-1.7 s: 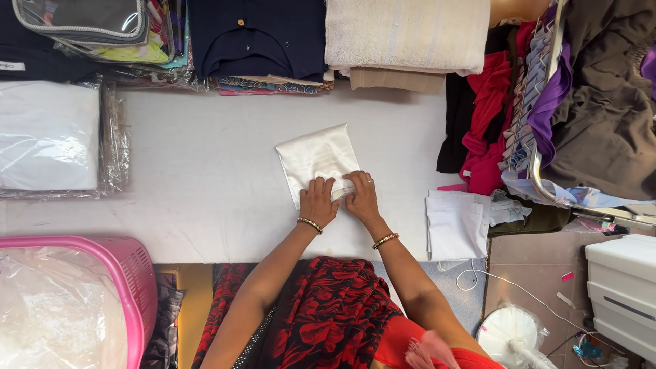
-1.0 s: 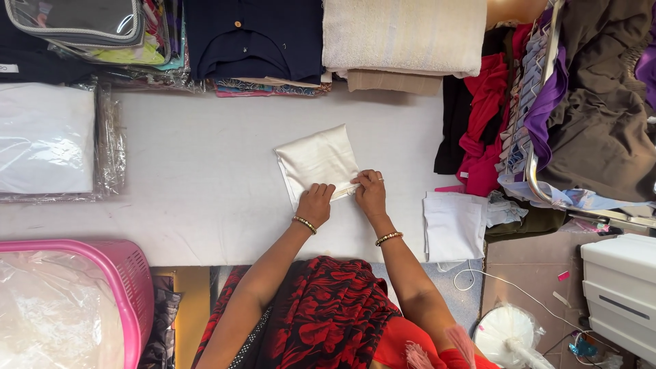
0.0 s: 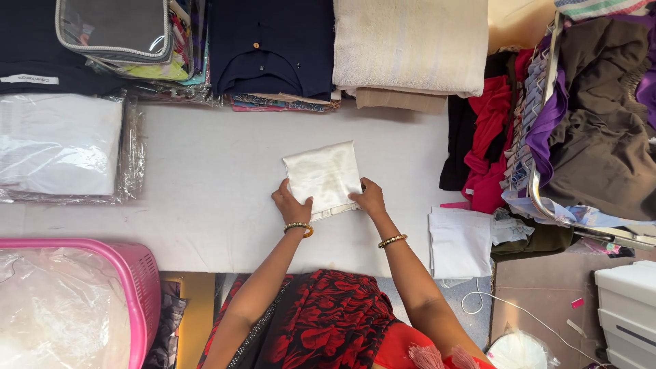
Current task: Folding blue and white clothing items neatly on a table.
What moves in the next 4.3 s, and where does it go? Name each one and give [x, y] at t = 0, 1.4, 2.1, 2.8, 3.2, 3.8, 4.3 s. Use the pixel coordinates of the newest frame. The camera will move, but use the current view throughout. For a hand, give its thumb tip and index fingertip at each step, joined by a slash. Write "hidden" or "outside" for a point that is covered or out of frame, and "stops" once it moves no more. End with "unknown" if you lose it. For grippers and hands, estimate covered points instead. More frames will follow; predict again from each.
small folded white satin garment: [323, 180] [288, 167] stops
left hand: [311, 199]/[288, 180] [272, 188]/[260, 178] [286, 104]/[301, 78] [310, 79]/[316, 60] [305, 87]/[319, 61] [309, 78]/[319, 55] [307, 76]/[319, 52]
right hand: [349, 197]/[360, 192] [314, 179]/[317, 172] [327, 116]/[335, 99] [335, 111]/[337, 94] [338, 117]/[347, 100] [335, 112]/[351, 106] [335, 97]/[341, 92]

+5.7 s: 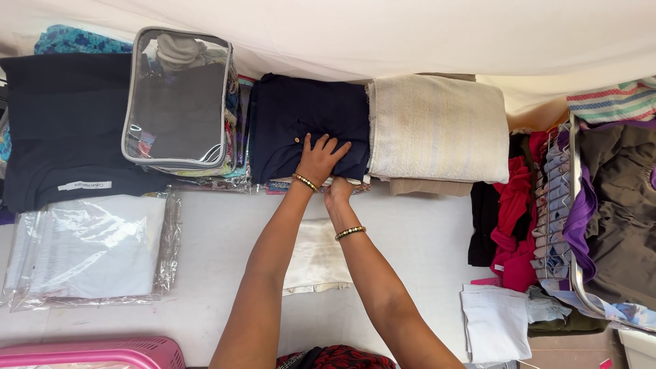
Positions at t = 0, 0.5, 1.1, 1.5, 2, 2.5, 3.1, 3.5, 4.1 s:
folded cream cloth: [324, 182] [322, 190] [321, 185] [339, 231] [428, 267] [409, 256] [402, 265] [402, 265] [413, 263]
left hand: [332, 157]/[348, 142] [330, 154]/[348, 142] [328, 148]/[348, 134] [327, 143]/[348, 130] [336, 203]/[350, 174] [321, 254]/[322, 233] [281, 280]/[269, 268] [318, 302]/[313, 286] [391, 283]/[399, 280]
right hand: [333, 174]/[337, 165] [330, 184]/[343, 179] [329, 177]/[332, 173] [356, 245]/[360, 229] [441, 278]/[442, 266] [431, 285]/[427, 280] [344, 298]/[349, 284] [379, 312]/[377, 298] [405, 311]/[412, 279]

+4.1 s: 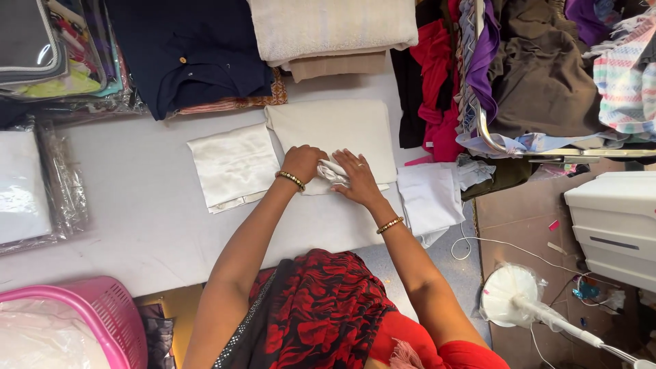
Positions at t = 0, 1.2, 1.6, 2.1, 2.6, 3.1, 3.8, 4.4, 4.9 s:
folded cream cloth: [333, 140] [331, 146] [332, 142] [332, 142] [333, 139] [336, 149] [345, 146] [300, 117] [351, 149]
ruched white satin dress: [331, 172] [317, 178] [325, 176] [321, 173] [326, 170] [288, 213] [252, 229] [383, 133] [390, 56]
left hand: [317, 166]/[325, 163] [332, 179]/[339, 185] [342, 181]/[335, 178] [349, 169]/[335, 170] [340, 174]/[329, 172] [283, 234]/[283, 222] [270, 239]/[263, 214] [381, 135]/[385, 109] [398, 59]/[397, 32]
right hand: [333, 189]/[333, 156] [341, 177]/[331, 153] [346, 157]/[342, 150] [347, 157]/[347, 156] [357, 140]/[352, 138] [343, 198]/[333, 189] [343, 195]/[335, 181] [352, 170]/[354, 153] [323, 176]/[332, 147]

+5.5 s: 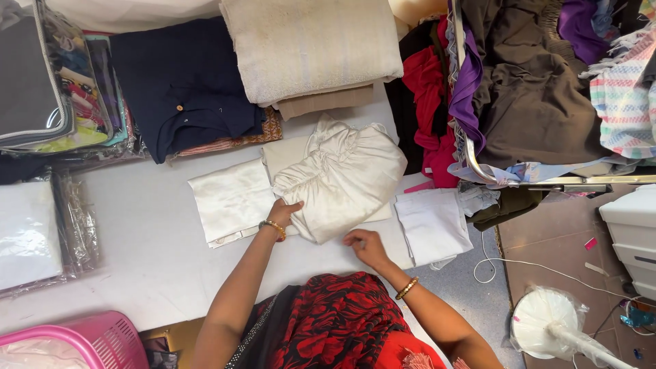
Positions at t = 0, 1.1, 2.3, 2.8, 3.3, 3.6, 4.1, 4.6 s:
ruched white satin dress: [341, 179] [341, 136] [326, 164] [323, 173] [318, 171] [315, 173] [308, 175] [308, 191]
left hand: [305, 202]/[301, 198] [299, 154]/[300, 143] [287, 206]/[287, 189] [300, 235]/[294, 227] [271, 170]/[278, 163] [248, 177]/[240, 165] [233, 178]/[235, 156] [227, 177]/[232, 175]
right hand: [353, 241]/[344, 237] [394, 126]/[397, 121] [374, 180]/[378, 171] [376, 179]/[377, 165] [347, 168]/[340, 156] [363, 153]/[365, 147] [362, 167]/[362, 142] [321, 253]/[312, 250]

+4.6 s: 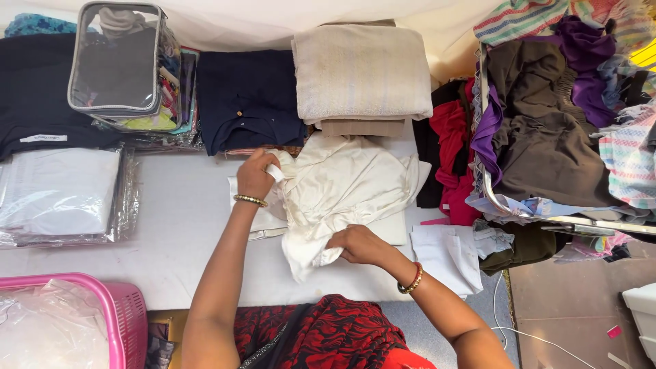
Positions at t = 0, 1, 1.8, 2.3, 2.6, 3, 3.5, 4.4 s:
ruched white satin dress: [338, 193] [339, 187] [323, 190] [314, 189] [316, 184] [314, 187] [307, 205] [284, 219]
left hand: [272, 170]/[277, 167] [284, 237]/[279, 198] [268, 270]/[247, 244] [257, 276]/[236, 252] [250, 260]/[235, 224] [300, 252]/[290, 226] [254, 284]/[248, 275] [198, 282]/[194, 276]
right hand: [340, 251]/[332, 246] [316, 244]/[312, 229] [289, 200]/[280, 201] [279, 198]/[273, 201] [302, 203]/[295, 195] [299, 254]/[291, 241] [360, 193]/[350, 189] [358, 184]/[345, 181]

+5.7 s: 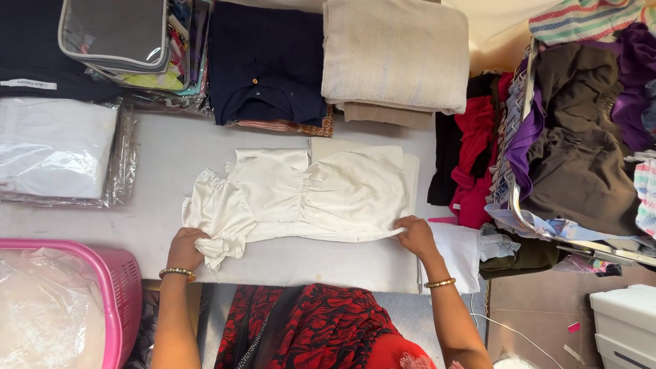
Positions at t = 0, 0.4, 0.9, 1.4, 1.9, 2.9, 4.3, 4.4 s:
ruched white satin dress: [301, 200] [302, 190] [305, 190] [301, 191] [316, 187] [317, 192] [316, 190] [327, 188]
left hand: [208, 246]/[209, 238] [212, 223]/[205, 216] [217, 202]/[196, 189] [218, 211]/[223, 218] [253, 217]/[253, 204] [263, 208]/[253, 207] [265, 202]/[252, 181] [291, 199]/[273, 172]
right hand: [402, 230]/[398, 224] [392, 179]/[393, 170] [393, 181]/[397, 166] [349, 208]/[345, 196] [346, 206]/[343, 191] [375, 190]/[381, 170] [390, 205]/[403, 194] [392, 201]/[403, 185]

